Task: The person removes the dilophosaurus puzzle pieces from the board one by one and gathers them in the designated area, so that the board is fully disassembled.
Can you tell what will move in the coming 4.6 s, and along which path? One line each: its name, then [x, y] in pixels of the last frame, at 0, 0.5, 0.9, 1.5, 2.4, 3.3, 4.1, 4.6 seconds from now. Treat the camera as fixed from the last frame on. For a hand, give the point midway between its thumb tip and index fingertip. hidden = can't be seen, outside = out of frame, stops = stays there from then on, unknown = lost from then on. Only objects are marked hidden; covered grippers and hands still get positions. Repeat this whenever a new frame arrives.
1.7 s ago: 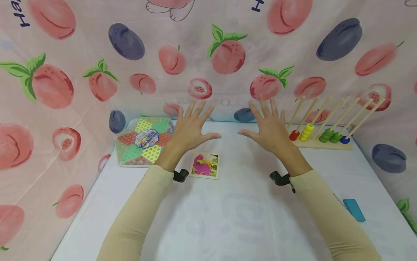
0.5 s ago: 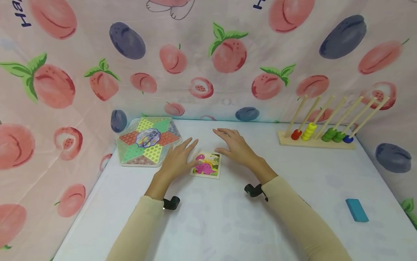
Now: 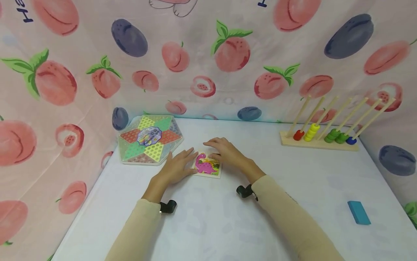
pink dinosaur head puzzle piece: [201, 156] [201, 156] [201, 156] [201, 156] [202, 159] [201, 158] [208, 151] [225, 147]
left hand: [199, 161] [199, 167] [199, 170] stops
right hand: [207, 151] [203, 154] [203, 156] [203, 158] [204, 156] [203, 155] [209, 148] [227, 145]

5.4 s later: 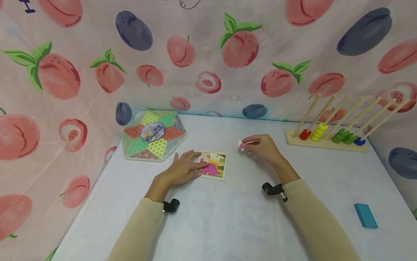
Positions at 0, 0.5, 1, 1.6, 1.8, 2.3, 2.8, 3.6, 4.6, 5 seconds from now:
pink dinosaur head puzzle piece: [241, 146] [243, 148] [241, 151] stops
right hand: [244, 144] [246, 146] [244, 149] [243, 152] [242, 152] [243, 153] [243, 153] [242, 150] [216, 155] [211, 158]

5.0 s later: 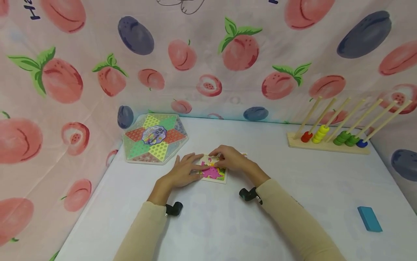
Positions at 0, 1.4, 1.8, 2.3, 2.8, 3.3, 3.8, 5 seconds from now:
cream puzzle piece with pink spot: [214, 159] [214, 159] [214, 159] [214, 158] [215, 158] [215, 157] [217, 155] [248, 138]
right hand: [212, 160] [213, 161] [212, 160] [212, 160] [212, 160] [213, 159] [216, 155] [246, 139]

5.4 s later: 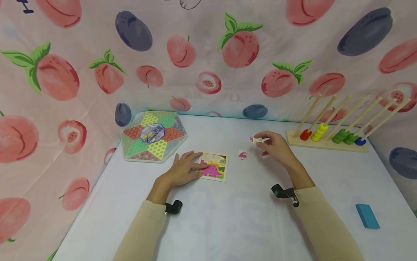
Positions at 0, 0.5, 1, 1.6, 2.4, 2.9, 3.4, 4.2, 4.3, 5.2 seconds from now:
cream puzzle piece with pink spot: [257, 140] [257, 150] [255, 154] stops
right hand: [256, 140] [258, 150] [258, 154] [258, 155] [258, 155] [258, 156] [256, 149] [235, 150] [234, 150] [218, 162]

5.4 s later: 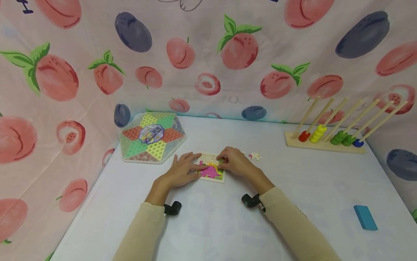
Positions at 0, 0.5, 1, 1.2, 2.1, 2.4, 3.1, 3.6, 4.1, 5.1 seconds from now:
puzzle piece with dark green foliage: [221, 160] [220, 160] [221, 160] [221, 160] [220, 160] [220, 159] [235, 147] [260, 142] [270, 152] [269, 157]
right hand: [218, 164] [218, 163] [219, 164] [219, 164] [218, 163] [218, 163] [235, 147] [262, 144] [271, 152] [270, 158]

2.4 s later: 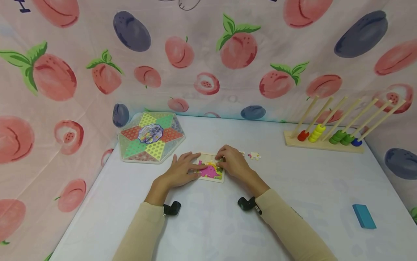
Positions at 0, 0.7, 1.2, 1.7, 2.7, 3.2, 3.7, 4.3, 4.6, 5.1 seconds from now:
puzzle piece with dark green foliage: [220, 159] [234, 147] [259, 141] [269, 151] [268, 157] stops
right hand: [217, 162] [234, 147] [261, 143] [270, 152] [269, 157] [269, 158] [269, 157] [232, 154] [215, 158] [208, 163]

